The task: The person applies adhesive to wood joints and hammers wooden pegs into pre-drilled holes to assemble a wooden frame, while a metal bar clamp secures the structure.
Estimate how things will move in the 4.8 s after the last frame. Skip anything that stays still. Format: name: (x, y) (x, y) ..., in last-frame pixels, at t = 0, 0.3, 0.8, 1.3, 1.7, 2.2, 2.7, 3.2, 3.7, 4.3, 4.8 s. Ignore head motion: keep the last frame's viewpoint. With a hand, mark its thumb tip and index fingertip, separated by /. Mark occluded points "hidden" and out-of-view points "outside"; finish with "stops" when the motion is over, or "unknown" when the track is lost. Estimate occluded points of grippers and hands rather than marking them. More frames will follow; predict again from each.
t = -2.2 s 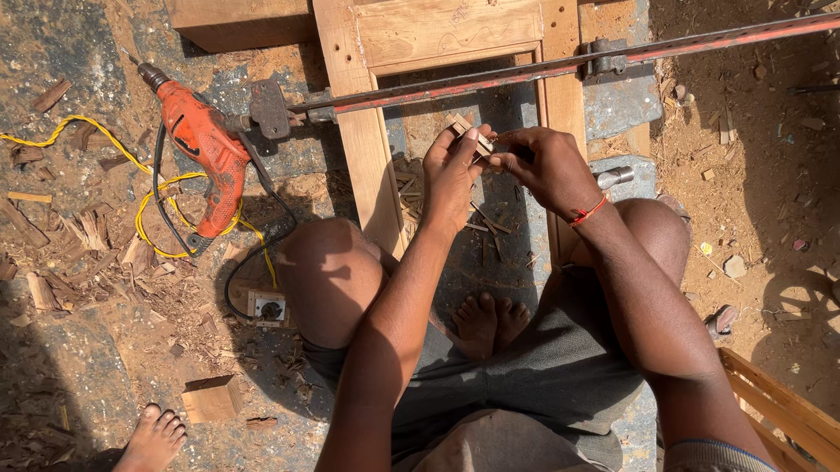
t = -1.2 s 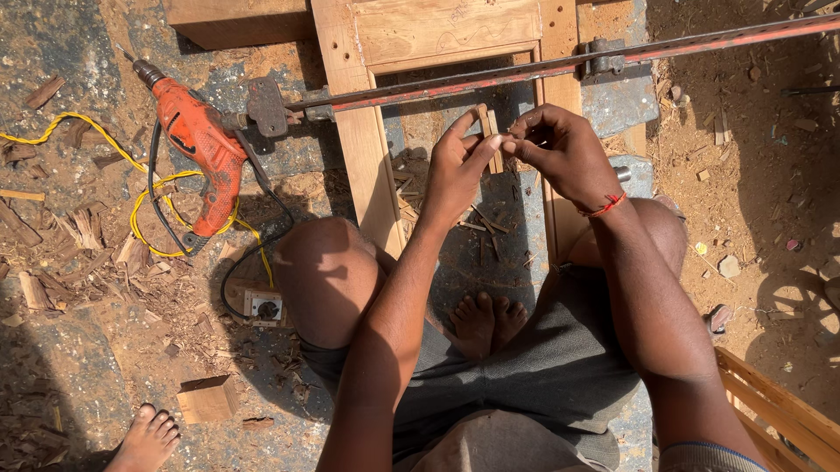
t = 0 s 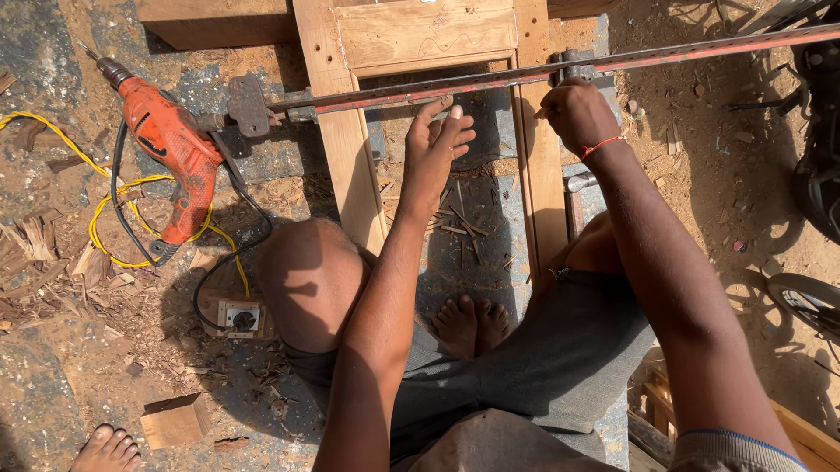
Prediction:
bunch of small wooden pegs: (503, 169) (505, 154) (506, 131) (509, 123) (509, 117) (515, 93) (490, 57) (445, 64) (424, 92) (414, 84) (420, 76)
left hand: (456, 113)/(451, 103) (459, 115)/(453, 103) (511, 149)/(508, 110) (492, 138)/(488, 117) (481, 133)/(468, 95) (459, 125)/(441, 151) (460, 164)/(443, 132) outside outside outside outside
right hand: (549, 106)/(541, 107) (540, 115)/(539, 114) (528, 120)/(525, 116) (517, 132)/(510, 114) (507, 125)/(505, 110) (511, 102)/(511, 87) (486, 67)/(486, 48) (445, 68)/(441, 53) (432, 103)/(422, 90) (423, 92)/(416, 83) (427, 86)/(418, 72)

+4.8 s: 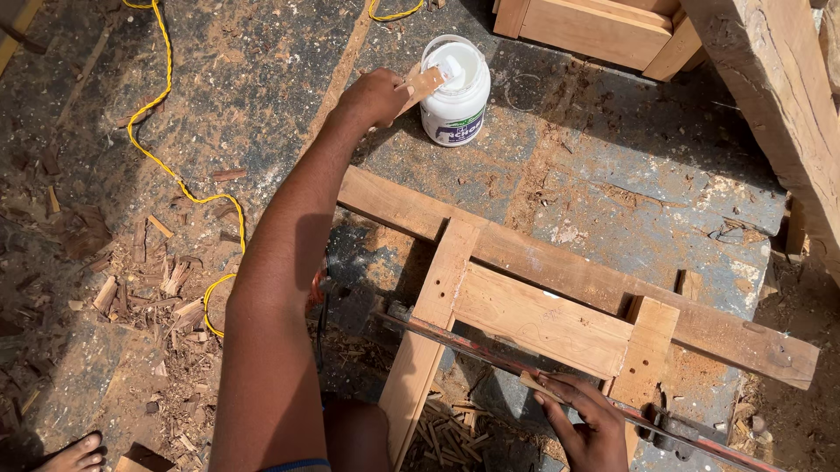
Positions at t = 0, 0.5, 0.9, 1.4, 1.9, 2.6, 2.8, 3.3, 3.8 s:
bunch of small wooden pegs: (541, 387) (538, 391) (534, 391) (581, 266) (465, 42) (449, 46) (446, 47) (515, 159) (596, 297)
flat wooden glue stick: (420, 88) (423, 102) (422, 98) (439, 119) stops
left hand: (405, 91)/(393, 93) (403, 108)/(403, 109) (402, 104)/(399, 103) (552, 433)/(533, 412) (577, 411)/(556, 394) (590, 417)/(568, 411) (588, 413)/(570, 398) (597, 457)/(578, 442) outside
right hand: (542, 402)/(541, 382) (537, 406)/(537, 385) (535, 405)/(538, 386) (576, 275)/(583, 256) (455, 35)/(453, 33) (437, 39)/(435, 35) (432, 41)/(430, 40) (507, 152)/(500, 151) (604, 300)/(603, 298)

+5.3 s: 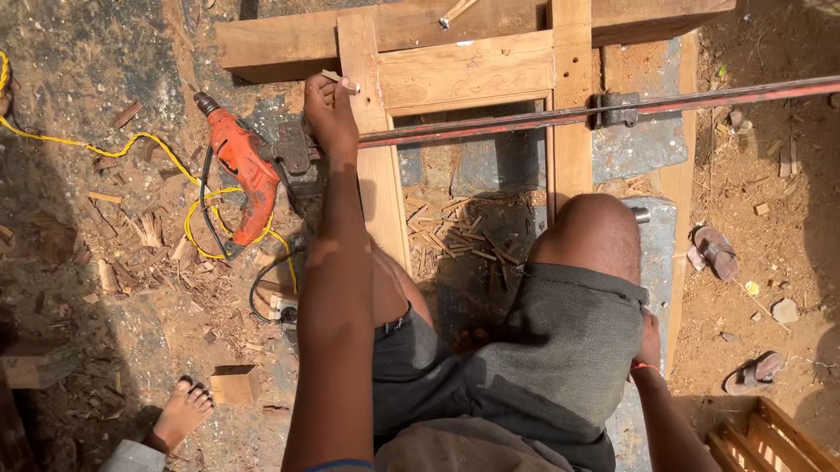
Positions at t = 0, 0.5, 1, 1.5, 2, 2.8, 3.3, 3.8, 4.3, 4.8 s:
ball-peen hammer with wooden handle: hidden (710, 270) (558, 90) (421, 87) (386, 105) (393, 117) (513, 115) (396, 102) (394, 109) (385, 121)
small wooden peg: (340, 81) (360, 93) (356, 86) (350, 79) (353, 83) (361, 83) stops
left hand: (341, 84)/(333, 84) (361, 92)/(354, 92) (360, 86)/(351, 83) (353, 84)/(346, 82) (352, 86)/(348, 79) (356, 85)/(352, 81) (286, 77)/(270, 78) (267, 73)/(274, 87) stops
right hand: (631, 307)/(632, 297) (670, 308)/(691, 302) (530, 190)/(566, 141) (446, 160)/(452, 106) (420, 154)/(406, 101) (429, 170)/(422, 121) (457, 199)/(490, 169) (414, 189)/(416, 150) (420, 180)/(421, 135) (404, 177)/(405, 132)

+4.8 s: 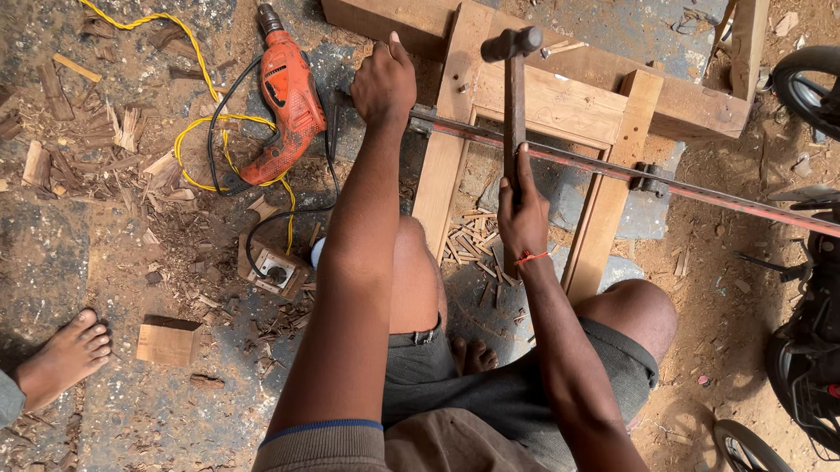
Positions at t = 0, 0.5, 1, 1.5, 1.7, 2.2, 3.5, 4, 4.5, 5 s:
ball-peen hammer with wooden handle: (514, 138) (506, 144) (494, 155) (499, 150) (559, 116) (533, 128) (586, 177) (588, 173) (579, 164) (578, 175)
small wooden peg: hidden hidden hidden hidden hidden hidden hidden hidden outside (480, 39)
left hand: (391, 42)/(390, 63) (392, 42)/(389, 62) (397, 41)/(393, 59) (396, 39)/(393, 60) (395, 40)/(392, 61) (397, 41)/(394, 61) (474, 66)/(441, 65) (588, 11)/outside (582, 15)/(581, 11) (478, 32)/(473, 18)
right hand: (509, 194)/(533, 155) (501, 187)/(523, 148) (501, 198)/(521, 161) (507, 187)/(529, 149) (535, 181)/(569, 145) (521, 194)/(544, 155) (587, 196)/(593, 164) (591, 187)/(595, 159) (583, 178)/(587, 152) (581, 194)/(587, 162)

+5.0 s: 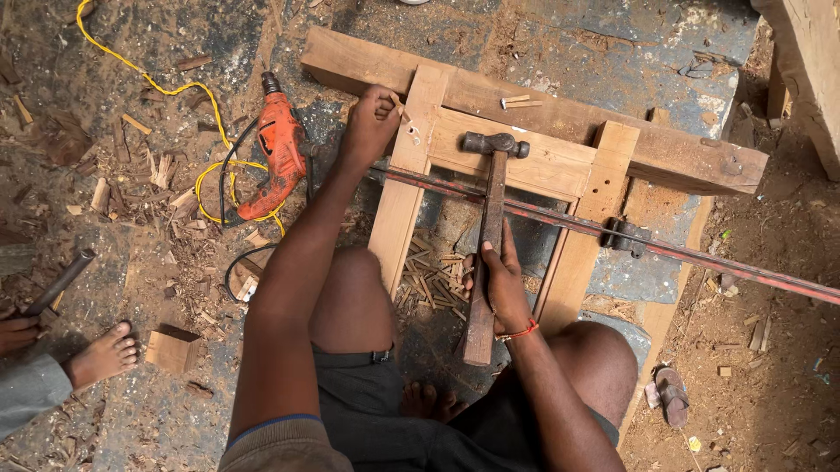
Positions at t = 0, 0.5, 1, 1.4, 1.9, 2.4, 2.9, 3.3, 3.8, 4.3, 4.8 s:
ball-peen hammer with wooden handle: (491, 229) (477, 245) (451, 230) (411, 206) (414, 209) (408, 214) (427, 212) (485, 228) (475, 216) (442, 186) (445, 182)
small wooden peg: (402, 113) (389, 139) (388, 149) stops
left hand: (404, 107)/(400, 96) (394, 138)/(390, 126) (397, 148)/(395, 135) (397, 142)/(396, 132) (396, 145)/(395, 135) (339, 115)/(321, 98) (339, 113)/(327, 105) stops
right hand: (487, 247)/(506, 218) (473, 261)/(489, 230) (443, 271)/(466, 233) (419, 255)/(424, 212) (419, 254)/(428, 213) (416, 254)/(424, 217) (421, 258)/(429, 228) (430, 276)/(453, 266) (429, 274)/(448, 262) (420, 265)/(432, 248) (431, 259)/(444, 239)

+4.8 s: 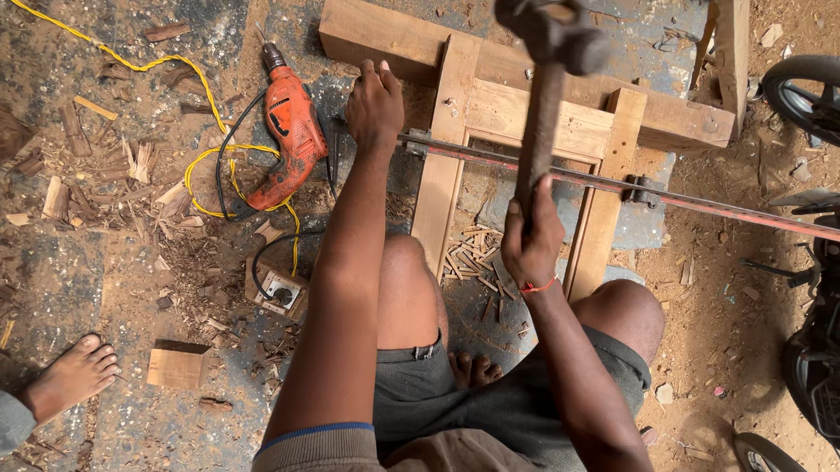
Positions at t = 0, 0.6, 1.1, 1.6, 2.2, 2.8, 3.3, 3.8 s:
ball-peen hammer with wooden handle: (539, 131) (570, 154) (526, 133) (504, 152) (528, 185) (534, 187) stops
left hand: (386, 70)/(370, 67) (381, 72)/(368, 69) (380, 74)/(365, 73) (381, 75)/(364, 75) (449, 96)/(416, 89) (430, 93)/(410, 84) (433, 90)/(407, 89) (422, 96)/(407, 101)
right hand: (518, 214)/(551, 188) (521, 215)/(550, 183) (508, 204)/(527, 167) (503, 205)/(512, 165) (528, 221)/(541, 183) stops

